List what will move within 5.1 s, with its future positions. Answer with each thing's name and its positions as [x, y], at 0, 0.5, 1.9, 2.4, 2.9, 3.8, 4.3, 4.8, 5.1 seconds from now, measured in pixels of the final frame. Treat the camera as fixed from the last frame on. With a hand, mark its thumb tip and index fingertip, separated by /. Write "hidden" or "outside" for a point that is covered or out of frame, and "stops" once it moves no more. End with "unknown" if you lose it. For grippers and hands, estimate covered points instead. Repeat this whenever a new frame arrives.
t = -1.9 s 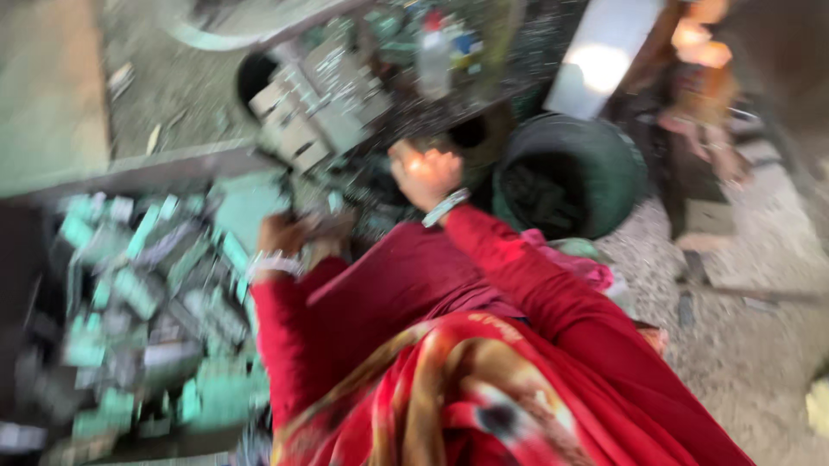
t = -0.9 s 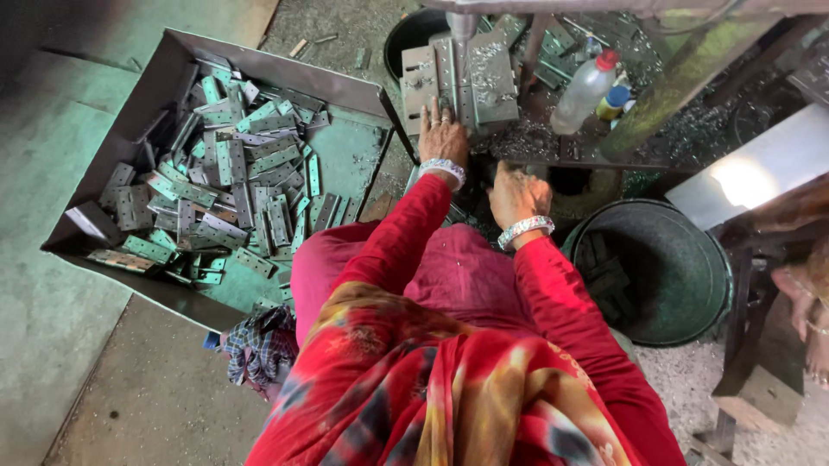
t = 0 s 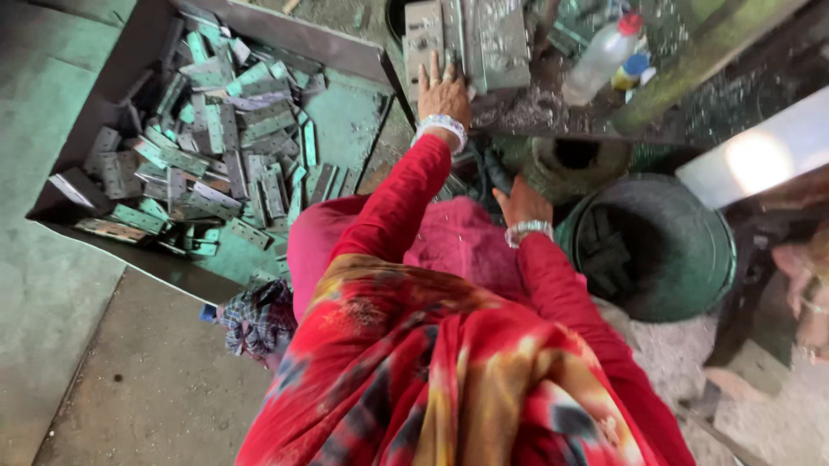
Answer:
cloth-wrapped drill press lever: [500, 176] [500, 179] [492, 145] [500, 142] [504, 146] [500, 182] [502, 184] [503, 186] [497, 142]
steel butt hinge: [452, 58] [452, 48] [459, 40] hidden hidden hidden hidden hidden hidden
steel butt hinge: hidden hidden [460, 87] [463, 53] [453, 66] [451, 53] [451, 38] [446, 30] [445, 31]
left hand: [470, 86]/[459, 69] [471, 90]/[461, 69] [454, 111]/[455, 90] [482, 85]/[475, 66] [474, 85]/[463, 72] [475, 85]/[461, 64] [470, 76]/[457, 64] [468, 64]/[460, 52] [361, 109]/[351, 105]
right hand: [495, 192]/[520, 183] [492, 189]/[516, 186] [480, 149]/[502, 140] [493, 151]/[508, 143] [498, 168]/[517, 158] [497, 198]/[523, 185] [494, 201]/[518, 194] [494, 195]/[520, 189] [502, 149]/[524, 139]

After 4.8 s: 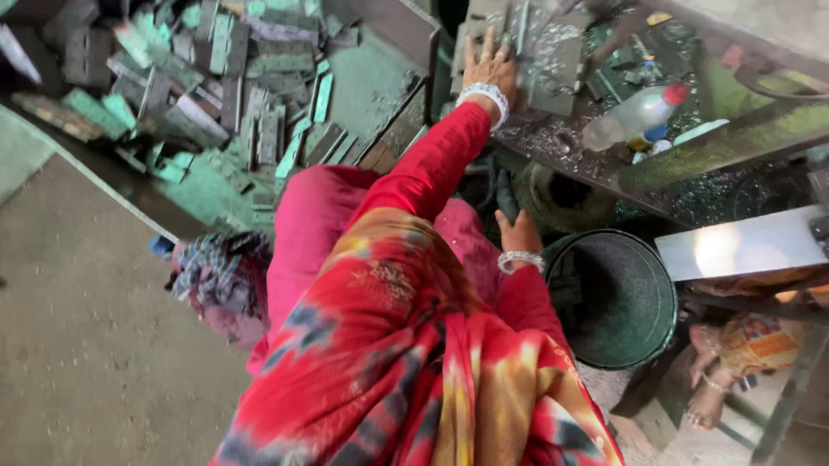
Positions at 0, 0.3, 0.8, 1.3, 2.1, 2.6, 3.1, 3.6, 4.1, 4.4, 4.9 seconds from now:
cloth-wrapped drill press lever: [506, 201] [525, 158] [537, 148] [536, 149] [534, 136] [534, 131] [532, 132] [529, 136] [515, 154] [498, 193] [499, 191]
steel butt hinge: hidden hidden hidden hidden [354, 138] [373, 90] [356, 90] [496, 88] [506, 72] [504, 63] [507, 64]
left hand: [518, 73]/[512, 57] [395, 77]/[385, 68] [363, 104]/[353, 100] [355, 119]/[346, 108] [352, 135]/[342, 111] [364, 99]/[358, 90] [346, 100]/[342, 95] [475, 92]/[471, 70] [503, 90]/[495, 82] [496, 103]/[495, 88] [503, 96]/[496, 76]
right hand: [496, 206]/[520, 209] [528, 167]/[551, 165] [552, 135]/[571, 139] [552, 133]/[569, 139] [540, 127]/[555, 137] [539, 123]/[554, 133] [536, 126]/[550, 137] [528, 128]/[543, 132] [519, 170]/[530, 168] [491, 209]/[514, 205] [491, 205]/[515, 202]

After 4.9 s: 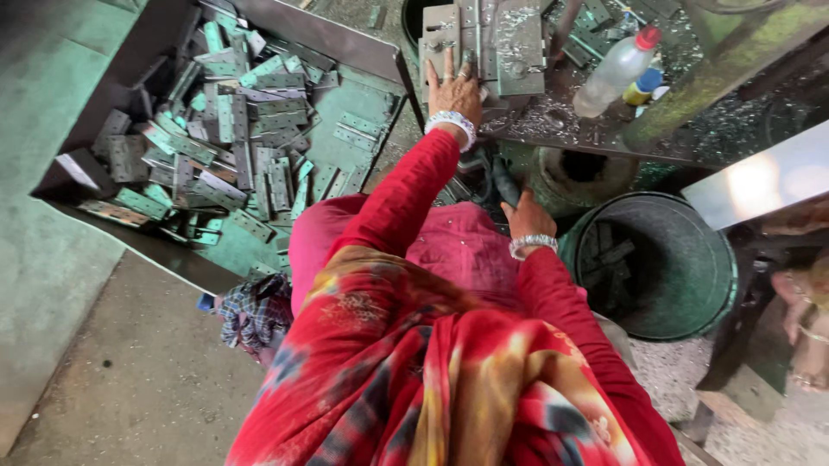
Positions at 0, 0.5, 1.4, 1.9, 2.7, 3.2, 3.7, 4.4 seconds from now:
cloth-wrapped drill press lever: [506, 183] [506, 177] [505, 143] [507, 142] [506, 181] stops
steel butt hinge: [475, 62] [475, 39] [479, 37] hidden hidden hidden hidden hidden
steel butt hinge: hidden hidden [486, 87] [486, 75] [477, 68] [474, 65] [477, 52] [476, 41]
left hand: [483, 93]/[472, 76] [476, 79]/[470, 68] [468, 105]/[470, 75] [502, 99]/[492, 78] [476, 99]/[476, 85] [479, 104]/[475, 92] [480, 95]/[473, 85] [481, 81]/[469, 74]
right hand: [502, 198]/[525, 189] [504, 199]/[528, 194] [499, 146]/[519, 146] [501, 148]/[518, 148] [500, 199]/[524, 196] stops

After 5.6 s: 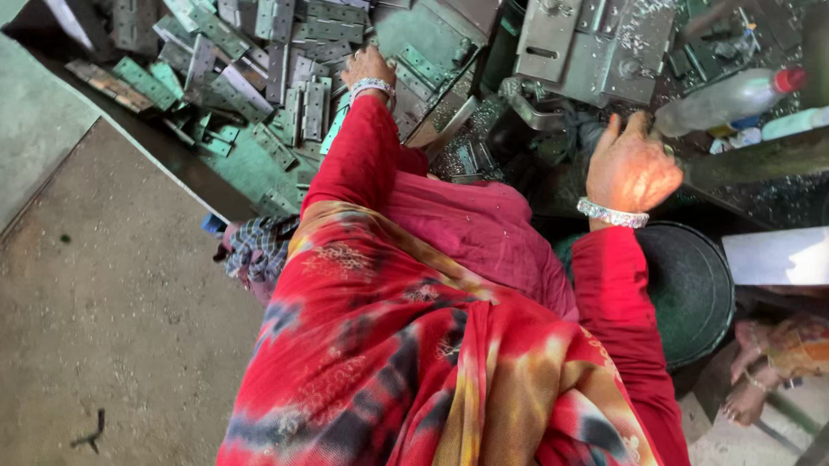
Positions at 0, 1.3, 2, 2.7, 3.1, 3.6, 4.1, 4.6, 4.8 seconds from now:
cloth-wrapped drill press lever: [598, 135] [618, 117] [587, 138] [559, 166] [567, 151] [565, 161] [558, 168] stops
steel butt hinge: [417, 71] [415, 76] [587, 64] [589, 28] [587, 24] [590, 24] [595, 24] [599, 3] [600, 3]
left hand: [397, 64]/[377, 52] [414, 66]/[401, 53] [565, 86]/[559, 75] [573, 56]/[571, 39] [574, 61]/[569, 39] [567, 71]/[565, 43] [564, 81]/[562, 50] [561, 51]/[561, 44] [571, 43]/[566, 28]
right hand: [614, 118]/[634, 128] [609, 113]/[623, 122] [581, 139]/[597, 143] [556, 182]/[575, 182] [553, 176]/[576, 175] [552, 177]/[574, 179] [546, 181]/[568, 182] [545, 185]/[570, 188] [543, 184]/[566, 189]

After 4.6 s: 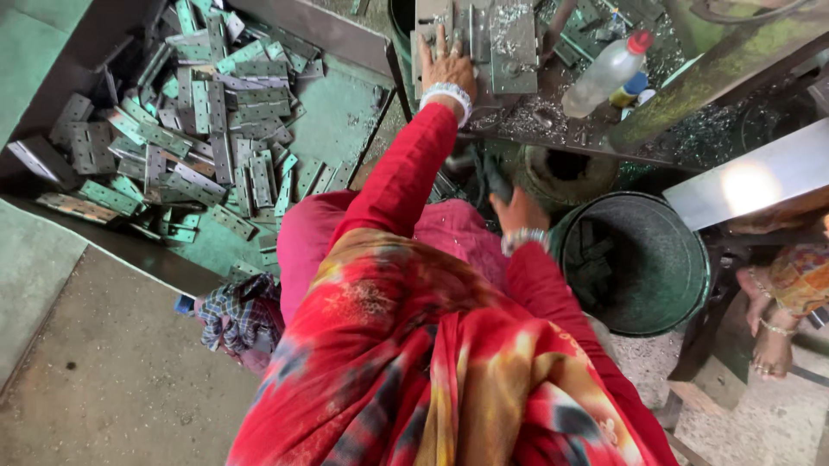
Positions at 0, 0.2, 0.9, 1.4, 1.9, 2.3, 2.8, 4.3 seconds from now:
cloth-wrapped drill press lever: [499, 181] [498, 182] [505, 154] [504, 147] [498, 144] [498, 180] [496, 181] [510, 141]
steel butt hinge: [470, 34] [471, 34] [472, 65] hidden hidden hidden hidden hidden
steel butt hinge: hidden hidden hidden hidden [467, 81] [470, 55] [469, 48] [474, 21]
left hand: [463, 78]/[463, 74] [469, 70]/[462, 60] [473, 113]/[460, 89] [483, 53]/[485, 26] [473, 110]/[464, 91] [481, 77]/[468, 62] [477, 81]/[466, 73] [355, 147]/[338, 144]
right hand: [491, 195]/[517, 191] [490, 194]/[514, 193] [494, 159]/[516, 152] [505, 150]/[514, 151] [494, 152]/[515, 149] [495, 190]/[519, 181] [492, 190]/[515, 187] [511, 153]/[532, 142]

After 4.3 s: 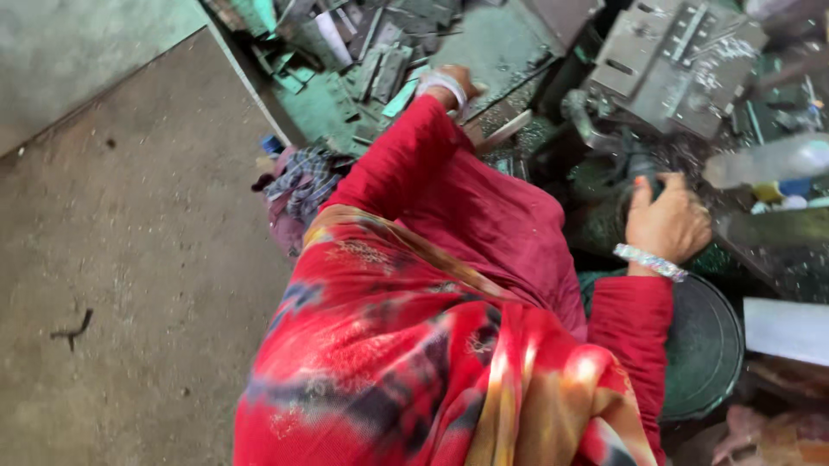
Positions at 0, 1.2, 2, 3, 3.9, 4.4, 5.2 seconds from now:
cloth-wrapped drill press lever: [644, 171] [644, 170] [651, 182] [669, 167] [609, 198] [612, 192] [597, 201]
steel butt hinge: hidden [409, 65] [653, 111] [635, 87] [647, 81] [661, 60] [674, 43]
left hand: [486, 93]/[469, 82] [415, 85]/[387, 64] [631, 125]/[630, 103] [633, 93]/[630, 74] [633, 110]/[632, 93] [638, 105]/[636, 91] [647, 85]/[647, 69]
right hand: [638, 183]/[665, 184] [638, 176]/[672, 183] [625, 159]/[678, 130] [656, 163]/[680, 161] [593, 208]/[617, 213] [596, 200]/[613, 212] [582, 206]/[602, 219]

